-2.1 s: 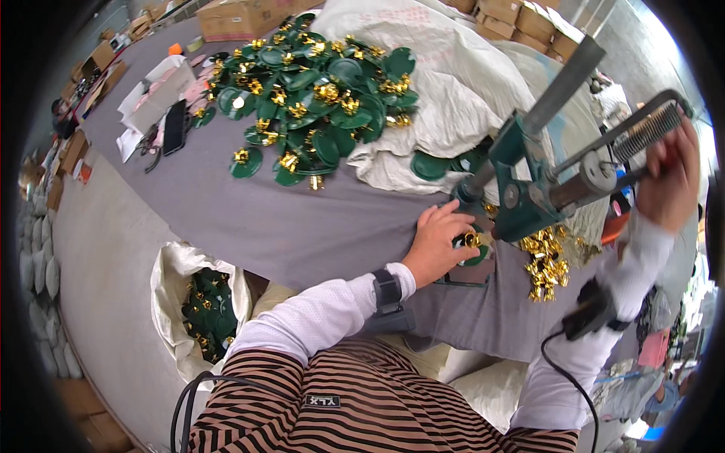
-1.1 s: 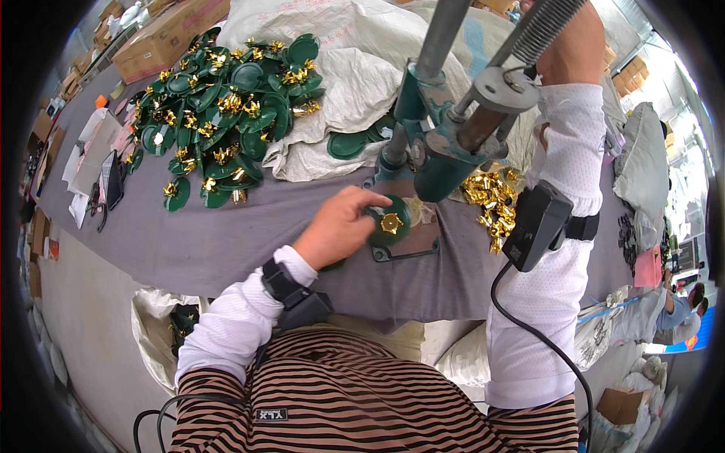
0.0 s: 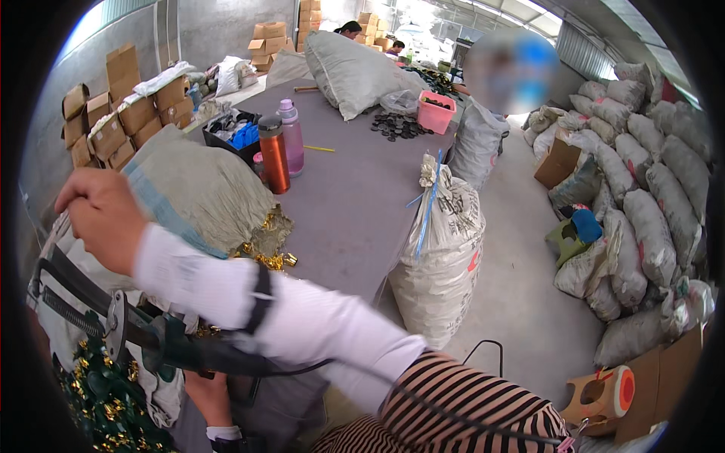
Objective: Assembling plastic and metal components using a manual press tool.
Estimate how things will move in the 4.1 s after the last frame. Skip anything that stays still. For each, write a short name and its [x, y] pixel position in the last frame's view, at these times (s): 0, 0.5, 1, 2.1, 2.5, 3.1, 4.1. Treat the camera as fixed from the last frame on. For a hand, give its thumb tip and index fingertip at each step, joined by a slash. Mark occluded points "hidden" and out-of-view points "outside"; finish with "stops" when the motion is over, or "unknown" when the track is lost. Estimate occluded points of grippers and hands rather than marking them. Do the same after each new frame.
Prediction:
metal press lever with red knob: [54, 236] [54, 232] [126, 211] [154, 276] [154, 261] [184, 252] [154, 265]
green disc with gold cup: hidden [225, 432] outside hidden hidden hidden hidden
green disc with gold cup: hidden [227, 427] outside hidden hidden hidden hidden
green disc with gold cup: hidden hidden hidden [213, 386] [224, 355] [224, 357] [209, 433]
green disc with gold cup: hidden hidden hidden [161, 440] [161, 440] [161, 440] [226, 378]
left hand: [220, 365]/[200, 355] [220, 433]/[204, 426] outside [233, 387]/[215, 379] [234, 354]/[219, 352] [233, 355]/[216, 351] [219, 389]/[210, 376]
right hand: [78, 207]/[71, 216] [73, 200]/[69, 207] [94, 188]/[90, 185] [65, 185]/[63, 190] [81, 168]/[74, 169] [181, 141]/[158, 160] [73, 177]/[69, 178]

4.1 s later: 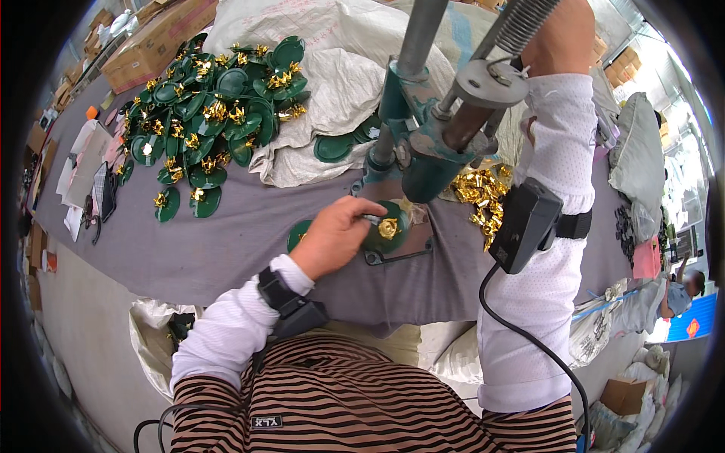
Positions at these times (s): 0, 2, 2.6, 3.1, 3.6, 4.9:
metal press lever with red knob: [502, 102] [531, 24] [540, 32] [530, 45] [556, 135] [545, 39]
green disc with gold cup: [300, 237] [314, 255] hidden hidden hidden hidden
green disc with gold cup: [385, 226] [320, 242] hidden hidden hidden hidden
green disc with gold cup: [167, 203] [167, 203] [167, 203] [328, 227] [403, 214] [290, 239]
left hand: [370, 226]/[379, 210] [319, 247]/[307, 222] [157, 253]/[147, 240] [316, 236]/[314, 209] [403, 220]/[397, 181] [226, 171]/[215, 162]
right hand: outside outside outside outside [638, 117]/[641, 85] outside

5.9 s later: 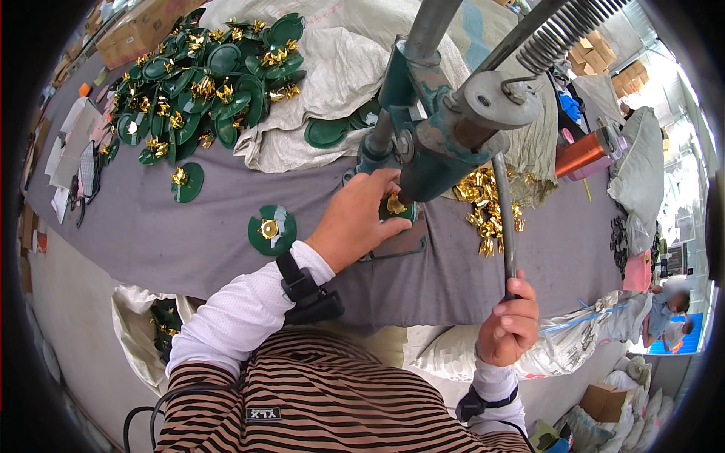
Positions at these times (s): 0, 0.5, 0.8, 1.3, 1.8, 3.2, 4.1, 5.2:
metal press lever with red knob: [506, 221] [560, 34] [552, 23] [565, 38] [549, 41] [563, 53] [554, 112] [550, 25]
green disc with gold cup: [272, 229] [272, 229] [275, 244] hidden hidden hidden hidden hidden
green disc with gold cup: [398, 208] [363, 222] [276, 230] hidden hidden hidden hidden hidden
green disc with gold cup: [186, 181] [186, 181] [186, 181] [186, 181] [328, 213] [277, 233] [284, 226] [282, 258]
green disc with gold cup: hidden hidden hidden hidden hidden hidden [395, 207] [296, 236]
left hand: [406, 226]/[393, 175] [375, 215]/[362, 178] [278, 230]/[270, 220] [155, 265]/[145, 248] [328, 223]/[326, 182] [289, 239]/[286, 203] [400, 221]/[393, 166] [296, 233]/[286, 221]
right hand: [512, 329]/[504, 321] outside outside outside outside outside [637, 63]/[640, 34] outside

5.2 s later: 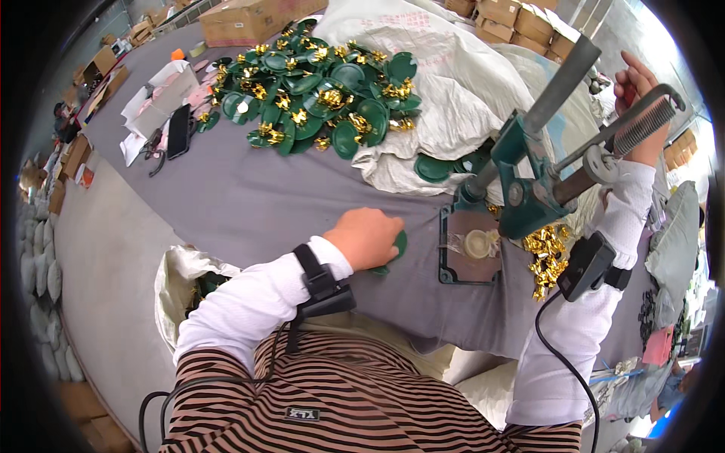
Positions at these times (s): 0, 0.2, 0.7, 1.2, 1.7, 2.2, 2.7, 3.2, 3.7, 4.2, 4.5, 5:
metal press lever with red knob: [621, 119] [627, 125] [631, 130] [628, 124] [585, 178] [598, 259] [630, 160] [627, 124] [595, 174] [564, 269] [620, 213] [623, 126]
green disc with gold cup: [383, 258] [301, 262] hidden hidden hidden hidden hidden hidden hidden hidden hidden hidden
green disc with gold cup: [397, 243] [311, 248] hidden hidden hidden hidden hidden hidden hidden hidden hidden hidden
green disc with gold cup: hidden hidden hidden hidden [470, 247] [480, 244] [478, 242] [388, 232] [388, 232] [388, 232] [388, 232] [391, 248]
green disc with gold cup: hidden hidden hidden hidden [335, 170] [335, 170] [335, 170] [342, 174] [482, 244] [481, 241] [484, 244] [396, 233]
left hand: [398, 241]/[391, 229] [305, 250]/[304, 241] [277, 134]/[272, 118] [325, 191]/[318, 171] [462, 249]/[475, 227] [476, 249]/[478, 198] [476, 247]/[481, 199] [341, 179]/[338, 155] [483, 251]/[486, 212] [472, 258]/[484, 209] [487, 250]/[490, 214] [399, 237]/[391, 226]
right hand: [632, 69]/[624, 52] [635, 76]/[627, 60] [638, 79]/[630, 65] [639, 72]/[631, 58] [633, 64]/[625, 53] [629, 345]/[613, 340] [670, 114]/[661, 88] [639, 70]/[630, 53] [642, 63]/[630, 56] [555, 351]/[548, 338] [692, 216]/[690, 191] [632, 70]/[628, 57]

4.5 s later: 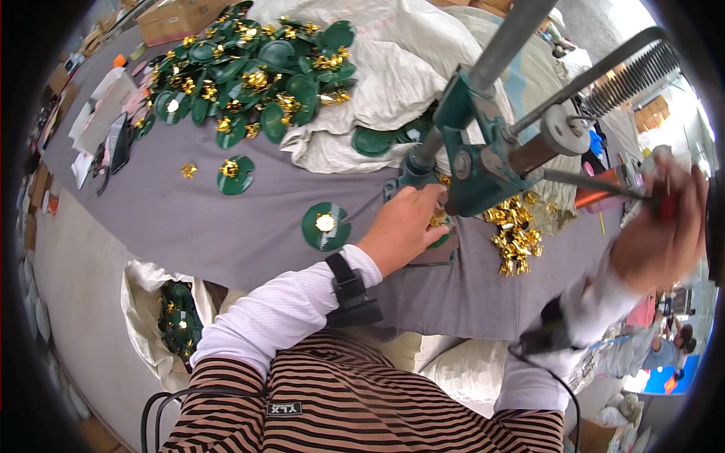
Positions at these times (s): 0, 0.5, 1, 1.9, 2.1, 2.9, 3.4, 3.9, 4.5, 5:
metal press lever with red knob: [598, 185] [596, 85] [610, 89] [602, 98] [581, 87] [539, 250] [590, 97] [589, 95] [557, 145] [552, 189]
green disc with gold cup: [326, 225] [333, 243] hidden hidden hidden hidden hidden hidden hidden hidden
green disc with gold cup: [438, 226] [337, 225] hidden hidden hidden hidden hidden hidden hidden hidden
green disc with gold cup: [234, 173] [234, 173] [234, 173] [266, 182] [379, 219] [439, 225] [365, 220] [330, 222] stops
green disc with gold cup: hidden hidden hidden hidden hidden hidden [275, 120] [273, 126] [414, 217] [431, 225]
left hand: [442, 233]/[442, 192] [340, 229]/[332, 217] [155, 281]/[150, 266] [271, 187]/[263, 166] [377, 233]/[376, 187] [440, 240]/[436, 198] [366, 230]/[369, 188] [279, 136]/[274, 112] [404, 230]/[405, 205] [417, 234]/[420, 211]
right hand: [686, 192]/[683, 163] [606, 23]/[600, 10] [612, 42]/[605, 29] [612, 41]/[607, 27] [607, 20]/[598, 9] [541, 340]/[531, 332] [607, 33]/[598, 17] [603, 29]/[593, 12] [602, 12]/[592, 4] unknown

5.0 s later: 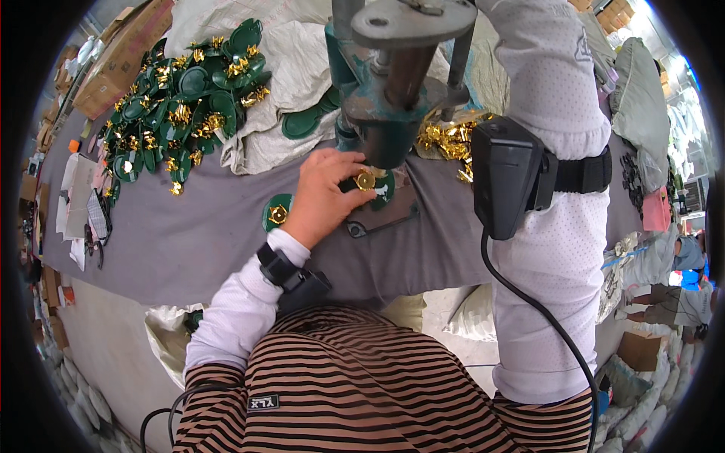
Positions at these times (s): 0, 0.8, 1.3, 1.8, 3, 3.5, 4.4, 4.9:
metal press lever with red knob: [470, 102] [485, 175] outside outside [467, 66] [477, 170] outside [477, 35]
green disc with gold cup: [279, 213] [279, 213] [279, 213] [243, 255] hidden hidden hidden hidden
green disc with gold cup: [369, 185] [374, 182] [340, 194] [237, 242] hidden hidden hidden hidden
green disc with gold cup: hidden hidden hidden hidden [387, 189] [375, 181] [277, 211] [277, 211]
green disc with gold cup: hidden hidden hidden hidden hidden hidden [221, 124] [375, 182]
left hand: [366, 196]/[361, 173] [368, 204]/[357, 158] [351, 194]/[336, 166] [242, 247]/[234, 240] [389, 192]/[379, 151] [374, 200]/[360, 153] [225, 128]/[215, 117] [374, 189]/[366, 148]

